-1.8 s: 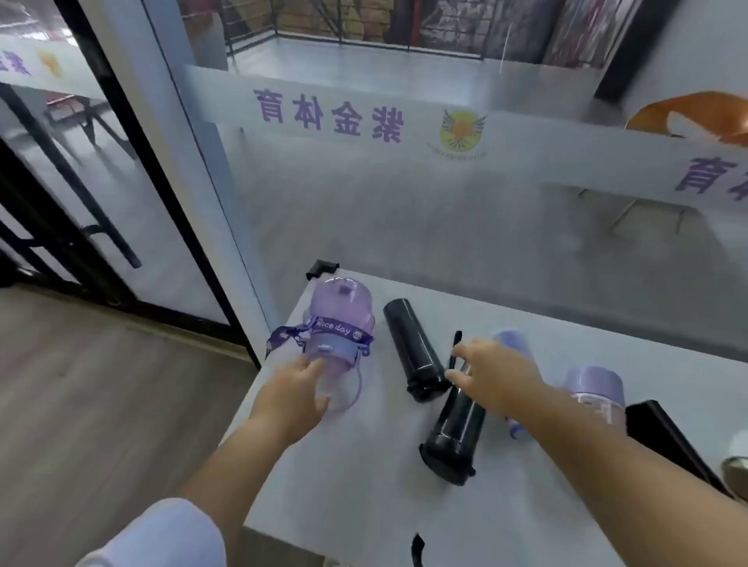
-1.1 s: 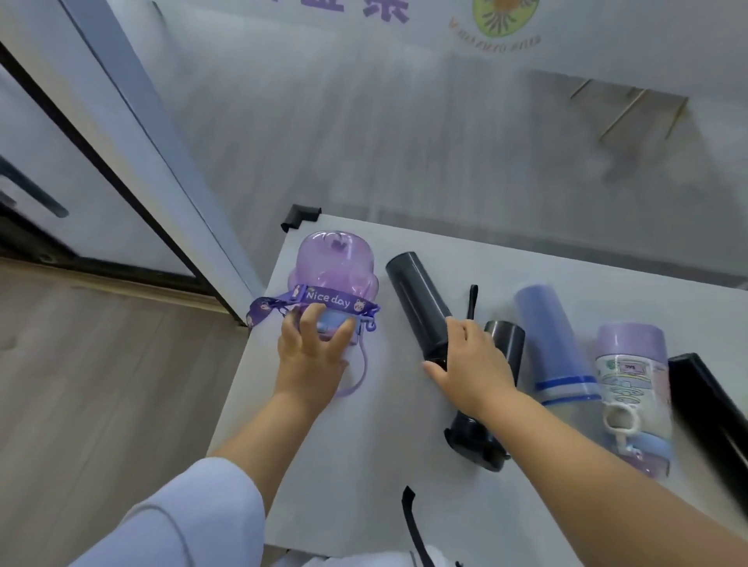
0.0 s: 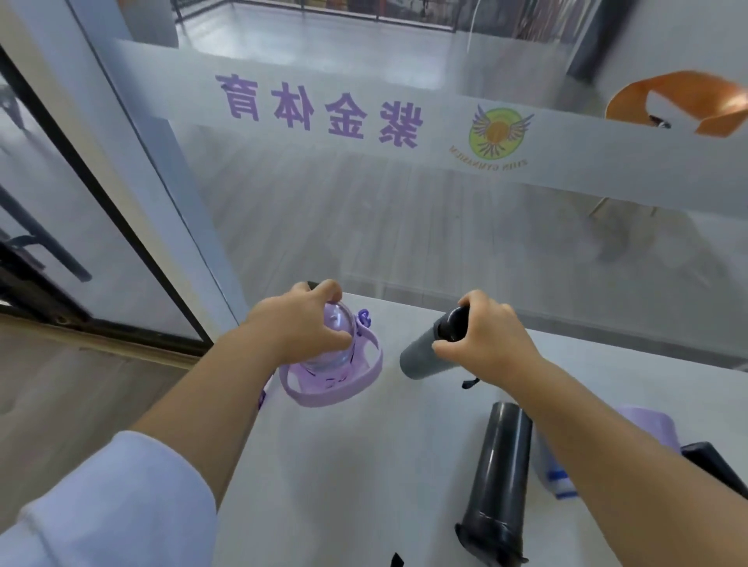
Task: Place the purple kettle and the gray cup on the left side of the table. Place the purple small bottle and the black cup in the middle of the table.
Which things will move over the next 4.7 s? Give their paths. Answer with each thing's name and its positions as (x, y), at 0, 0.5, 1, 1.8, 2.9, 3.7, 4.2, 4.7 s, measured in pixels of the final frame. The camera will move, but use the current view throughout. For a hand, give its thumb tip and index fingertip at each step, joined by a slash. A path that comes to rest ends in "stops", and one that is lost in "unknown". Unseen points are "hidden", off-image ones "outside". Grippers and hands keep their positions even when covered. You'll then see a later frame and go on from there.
dark gray cup with black lid: (499, 483) (499, 483) (499, 483) (500, 479) (498, 450) (520, 450) (532, 456) (525, 451)
lavender tumbler with blue rings: (554, 458) (554, 458) (554, 458) (580, 440) (601, 415) (595, 399) (606, 394) (606, 394)
left hand: (343, 331)/(338, 298) (343, 336)/(337, 293) (345, 327)/(342, 311) (527, 527)/(486, 480) (528, 497)/(489, 419) (582, 476)/(562, 410) (607, 468)/(575, 408) outside/(695, 527)
right hand: (438, 341)/(460, 312) (424, 348)/(426, 294) (453, 333)/(462, 287) (589, 502)/(607, 462) (614, 425)/(649, 380) (596, 399)/(594, 333) (631, 393)/(624, 338) outside

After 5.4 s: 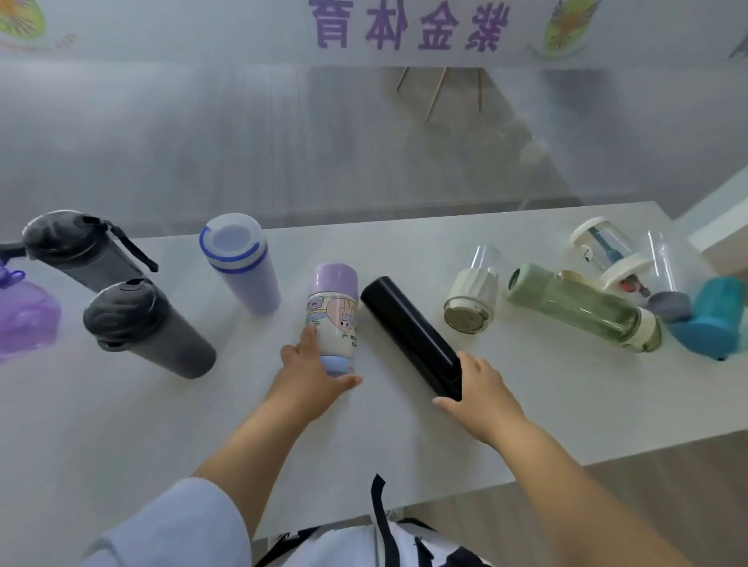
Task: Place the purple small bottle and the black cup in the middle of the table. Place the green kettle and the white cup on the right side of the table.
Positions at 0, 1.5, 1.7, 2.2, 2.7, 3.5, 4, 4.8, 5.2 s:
small purple cartoon bottle: (332, 320) (311, 319) stops
black thermos: (414, 337) (426, 280) (422, 284) (425, 284) (427, 278) stops
clear cup with white sleeve and lid: (472, 292) (472, 292) (472, 292) (472, 292) (472, 292) (492, 286) (473, 292) (496, 296) (493, 291)
green water bottle: (584, 307) (584, 307) (584, 307) (584, 307) (584, 307) (584, 307) (567, 308) (575, 299) (591, 252)
left hand: (359, 374)/(313, 323) (331, 310)/(303, 260) (329, 312)/(302, 258) (333, 293)/(300, 246) (404, 365)/(388, 335) (521, 324)/(490, 276) (505, 324)/(474, 292) (550, 296)/(510, 259) (550, 296)/(501, 251)
right hand: (435, 395)/(455, 360) (425, 264)/(419, 222) (420, 270)/(412, 224) (421, 262)/(417, 205) (517, 322)/(522, 289) (622, 333)/(622, 305) (627, 340)/(637, 297) (642, 336)/(640, 302) (641, 257)/(651, 211)

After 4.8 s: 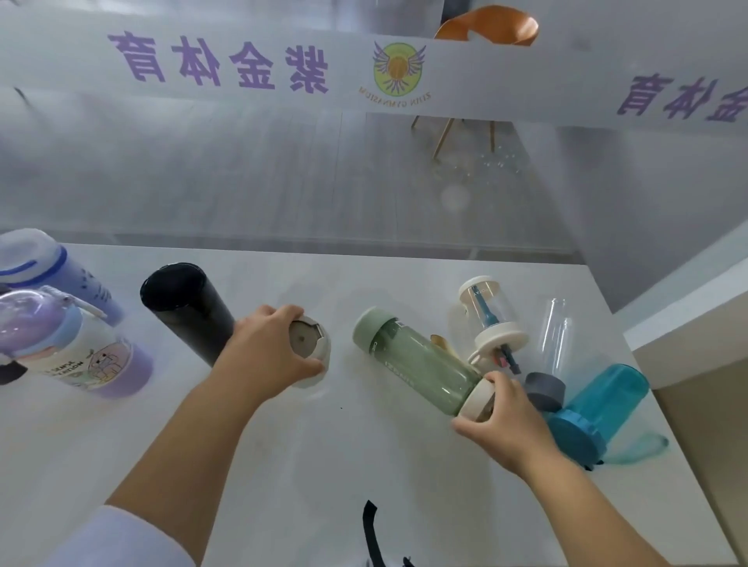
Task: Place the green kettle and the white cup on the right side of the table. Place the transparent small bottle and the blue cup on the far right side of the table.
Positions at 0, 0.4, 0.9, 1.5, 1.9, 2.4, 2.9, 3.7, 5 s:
green water bottle: (423, 364) (414, 314) (396, 287) stops
small clear straw cup with white lid: (491, 319) (491, 319) (491, 319) (491, 319) (491, 319) (491, 319) (493, 318) (481, 311) (486, 298)
teal blue bottle: (598, 414) (598, 414) (598, 414) (598, 414) (598, 414) (598, 414) (585, 417) (589, 402) (647, 358)
left hand: (325, 358)/(304, 310) (326, 358)/(295, 300) (325, 359)/(295, 315) (327, 343)/(307, 297) (365, 402)/(359, 368) (448, 417)/(438, 387) (526, 356)/(510, 311) (504, 341)/(507, 311) (499, 292)/(484, 280)
right hand: (449, 421)/(477, 380) (422, 329)/(451, 277) (391, 286)/(391, 215) (408, 278)/(414, 227) (488, 374)/(497, 352) (591, 450)/(603, 425) (627, 420)/(589, 380) (606, 430)/(599, 376) (685, 376)/(698, 316)

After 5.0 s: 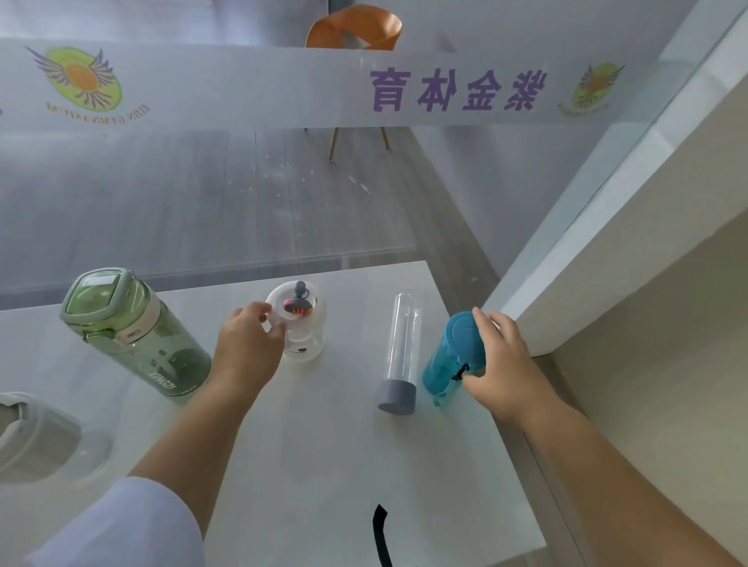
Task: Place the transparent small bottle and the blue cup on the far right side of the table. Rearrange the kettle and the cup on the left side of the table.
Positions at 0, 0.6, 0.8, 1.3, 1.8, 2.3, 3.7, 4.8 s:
slim clear bottle with gray cap: (402, 353) (402, 353) (388, 344) (391, 329) (384, 315) (385, 315) (279, 454) hidden
teal blue bottle: (455, 353) (463, 354) (462, 352) (461, 352) (461, 353) (462, 354) (368, 512) hidden
left hand: (278, 317)/(269, 304) (383, 363)/(367, 347) (404, 385)/(374, 355) (387, 352)/(369, 318) (397, 308)/(386, 268) (391, 314)/(386, 267) outside unknown
right hand: (465, 373)/(474, 307) (477, 345)/(478, 317) (474, 344)/(477, 316) (471, 347)/(476, 323) (470, 346)/(476, 325) (468, 346)/(475, 320) (156, 424)/(195, 343) outside

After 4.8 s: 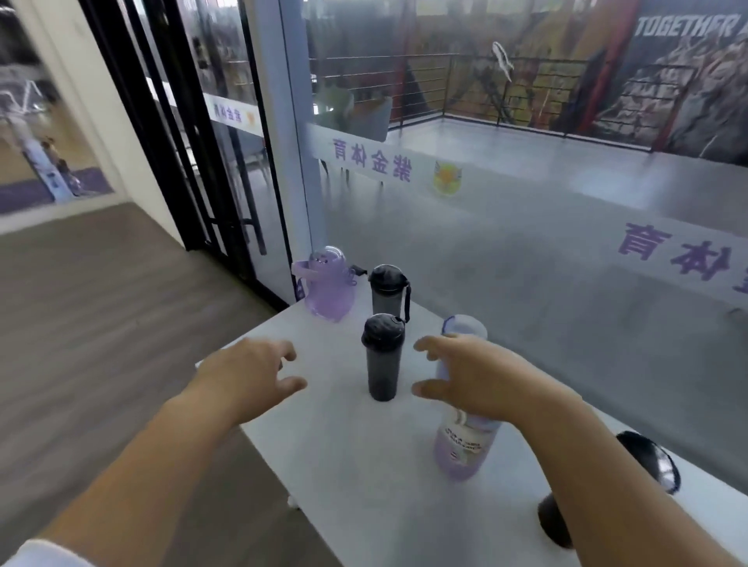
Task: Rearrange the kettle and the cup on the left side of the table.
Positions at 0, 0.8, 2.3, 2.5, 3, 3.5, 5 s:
large purple kettle with strap: (328, 284) (328, 284) (365, 264) stops
gray cup with black lid and strap: (388, 292) (388, 292) (394, 276) stops
dark gray cup with black lid: (383, 355) (383, 355) (383, 355) (383, 355) (383, 355) (389, 357) (438, 305)
lavender tumbler with blue rings: (462, 339) (462, 339) (462, 339) (462, 339) (462, 339) (459, 353) (475, 323)
left hand: (308, 373)/(297, 351) (323, 252)/(321, 241) (361, 250)/(374, 228) (361, 250)/(374, 227) (361, 240)/(364, 239) (387, 325)/(404, 309) (437, 285)/(449, 265)
right hand: (406, 380)/(410, 339) (385, 271)/(397, 256) (382, 255)/(399, 240) (381, 256)/(399, 239) (411, 250)/(430, 239) (442, 329)/(470, 307) (467, 305)/(487, 296)

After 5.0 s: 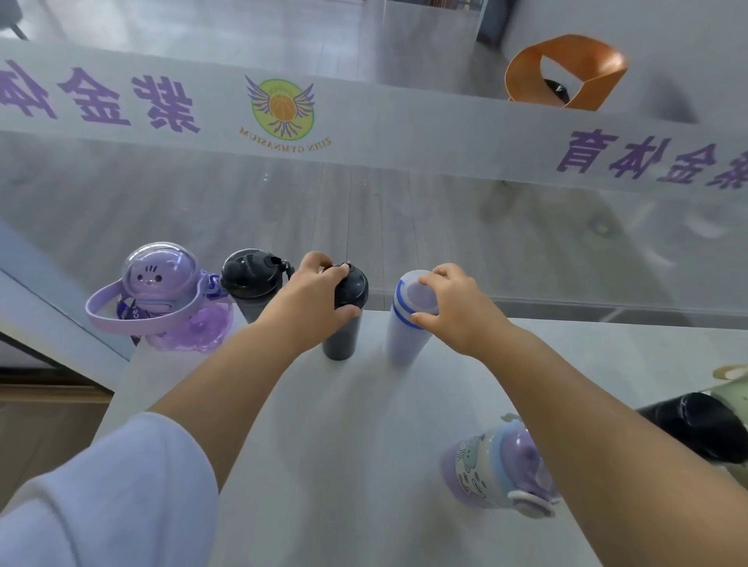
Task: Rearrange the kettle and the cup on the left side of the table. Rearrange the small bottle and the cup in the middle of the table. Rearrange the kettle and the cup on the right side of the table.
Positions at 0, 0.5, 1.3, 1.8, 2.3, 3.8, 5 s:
small purple cartoon bottle: (500, 468) (500, 468) (494, 455) (494, 428) (494, 352) (506, 320) (506, 320)
black thermos: (690, 429) (690, 429) (647, 450) (625, 423) (592, 356) (590, 327) (590, 327)
clear cup with white sleeve and lid: outside outside outside outside outside outside (727, 448)
green water bottle: hidden outside outside outside outside outside (732, 382)
left hand: (358, 306)/(348, 261) (371, 323)/(358, 282) (591, 500)/(573, 422) (574, 448)/(546, 373) (550, 347)/(524, 295) (664, 407)/(631, 379) outside/(746, 416)
right hand: (411, 313)/(419, 282) (450, 322)/(455, 287) (675, 441)/(671, 380) (657, 419)/(632, 357) (617, 345)/(610, 310) outside outside

